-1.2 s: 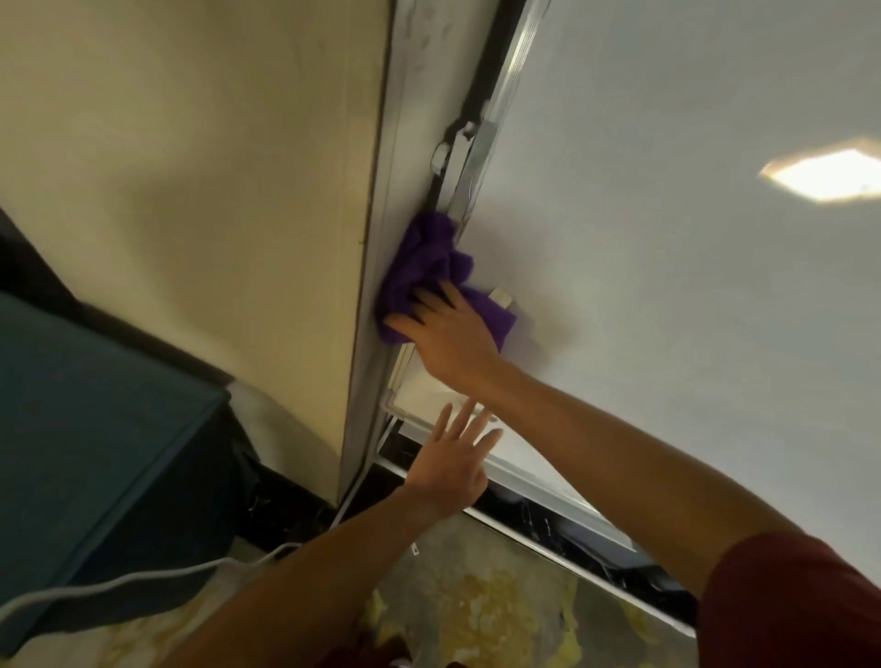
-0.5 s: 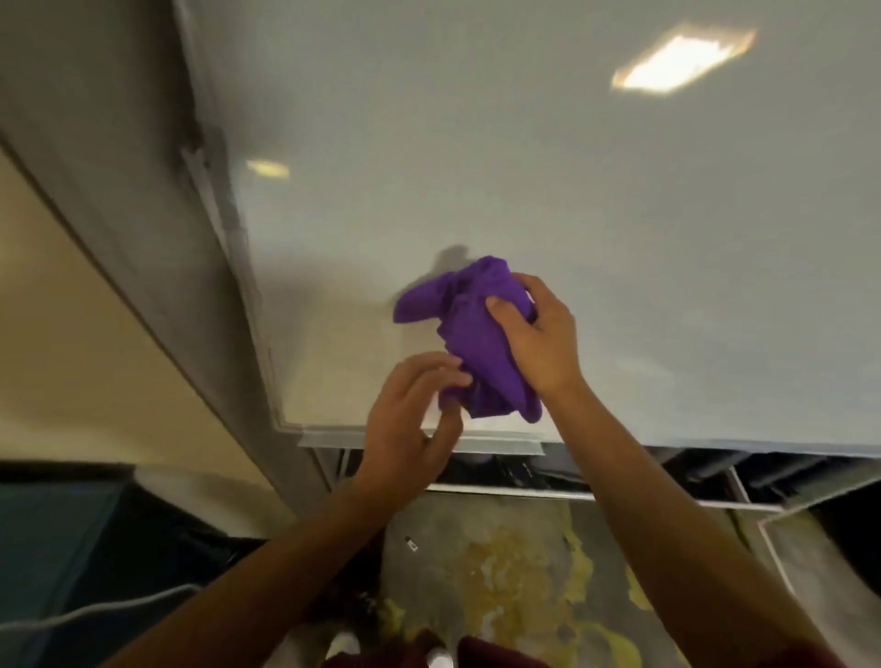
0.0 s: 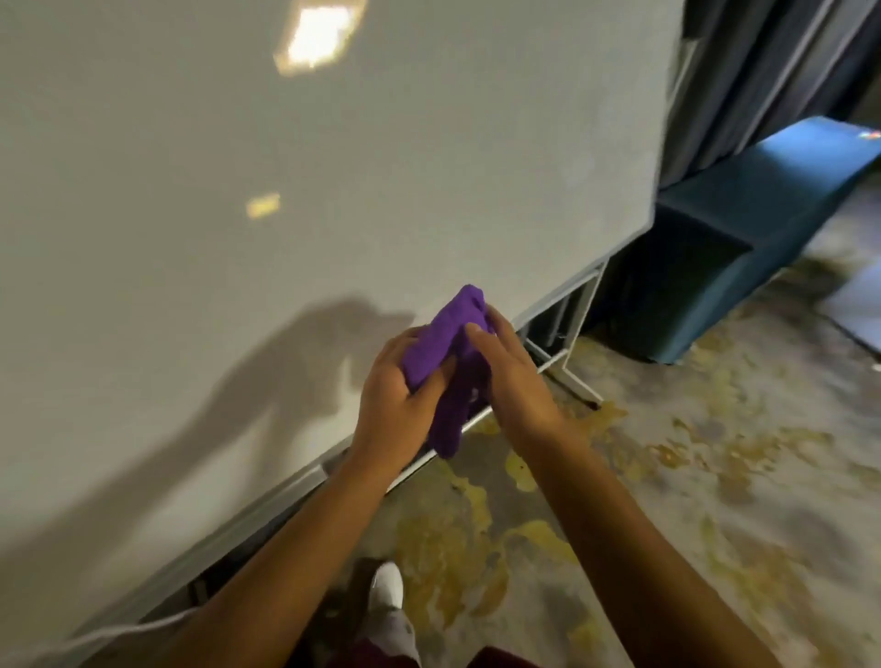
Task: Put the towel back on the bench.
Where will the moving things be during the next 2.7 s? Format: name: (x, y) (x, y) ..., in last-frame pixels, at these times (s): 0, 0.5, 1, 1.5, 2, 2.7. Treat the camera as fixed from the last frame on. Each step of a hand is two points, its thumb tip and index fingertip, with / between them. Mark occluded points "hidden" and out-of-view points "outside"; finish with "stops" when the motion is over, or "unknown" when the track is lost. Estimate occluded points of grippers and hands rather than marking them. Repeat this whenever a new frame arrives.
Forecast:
purple towel: (452, 355) (672, 306) (795, 244) outside (825, 159) (744, 171)
left hand: (452, 355)/(445, 332) (681, 261)/(690, 255) (822, 199)/(826, 202) outside (822, 123)/(806, 133) (716, 161)/(704, 167)
right hand: (468, 326)/(468, 303) (707, 274)/(693, 272) (822, 263)/(822, 252) outside (837, 164)/(832, 162) (763, 165)/(762, 162)

